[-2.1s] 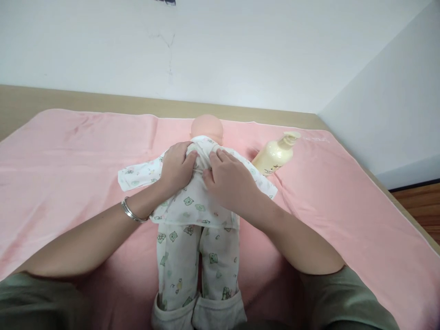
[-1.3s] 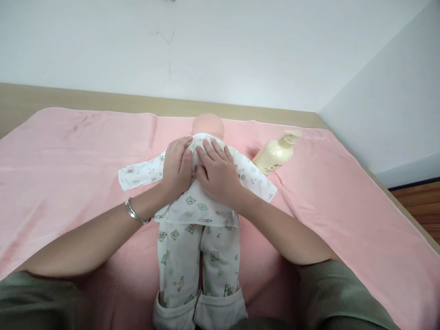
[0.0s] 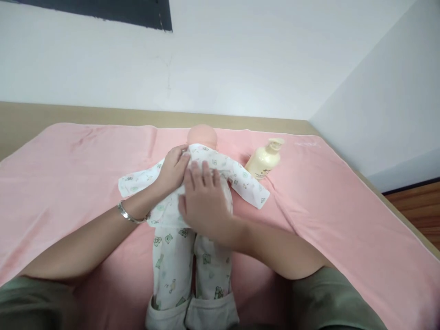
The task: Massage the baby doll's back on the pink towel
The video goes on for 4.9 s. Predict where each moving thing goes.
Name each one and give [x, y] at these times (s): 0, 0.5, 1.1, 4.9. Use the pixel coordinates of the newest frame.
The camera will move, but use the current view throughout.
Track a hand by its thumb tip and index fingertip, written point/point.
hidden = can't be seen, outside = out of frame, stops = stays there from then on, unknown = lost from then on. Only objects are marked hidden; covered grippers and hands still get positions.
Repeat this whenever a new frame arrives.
baby doll in white patterned pajamas: [192, 214] [204, 215] stops
left hand: [187, 152]/[190, 148] [222, 111]/[248, 129] [245, 110]/[267, 127] unknown
right hand: [183, 194]/[187, 168] [261, 137]/[257, 119] [244, 127]/[246, 135] unknown

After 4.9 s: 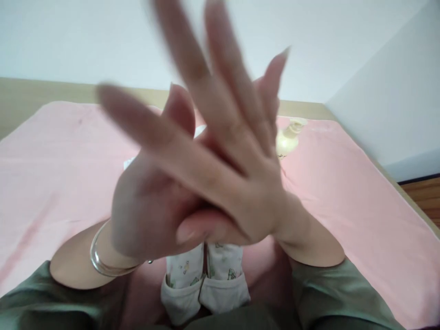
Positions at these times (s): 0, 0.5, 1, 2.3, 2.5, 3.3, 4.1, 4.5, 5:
baby doll in white patterned pajamas: [204, 257] [204, 257] [204, 257] [205, 198] [206, 199] [205, 200] stops

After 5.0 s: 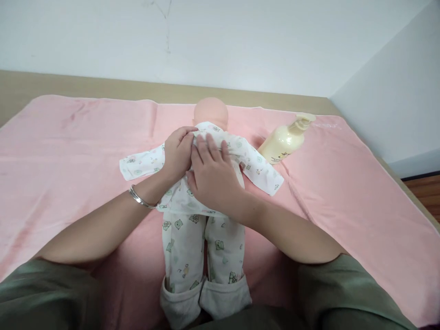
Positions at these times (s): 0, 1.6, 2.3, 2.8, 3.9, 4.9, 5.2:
left hand: [189, 135]/[198, 132] [198, 136]/[200, 129] [210, 150]/[205, 132] [203, 140]/[203, 132] unknown
right hand: [189, 166]/[192, 141] [207, 147]/[217, 130] [216, 134]/[221, 132] [211, 143]/[213, 134] [214, 135]/[220, 144] [214, 134]/[221, 135] [207, 147]/[216, 134]

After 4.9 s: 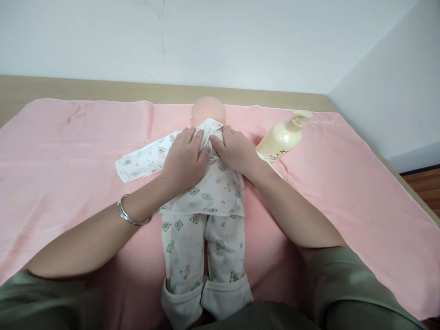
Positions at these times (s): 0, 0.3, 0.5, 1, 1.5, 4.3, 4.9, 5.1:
right hand: [212, 133]/[219, 133] [205, 146]/[214, 133] [210, 138]/[216, 136] [208, 142]/[214, 137] [210, 144]/[213, 141] [208, 147]/[209, 132] [209, 143]/[212, 124] [211, 139]/[216, 123]

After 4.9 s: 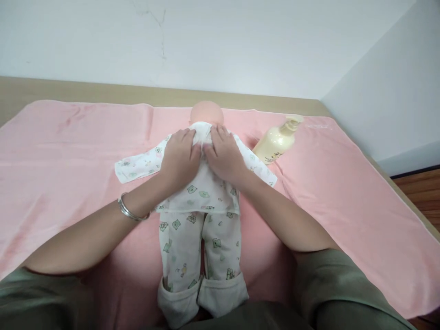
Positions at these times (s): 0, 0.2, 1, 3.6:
left hand: [198, 144]/[200, 137] [203, 151]/[204, 135] [123, 91]/[139, 72] unknown
right hand: [206, 145]/[209, 127] [209, 141]/[214, 126] [194, 160]/[188, 134] unknown

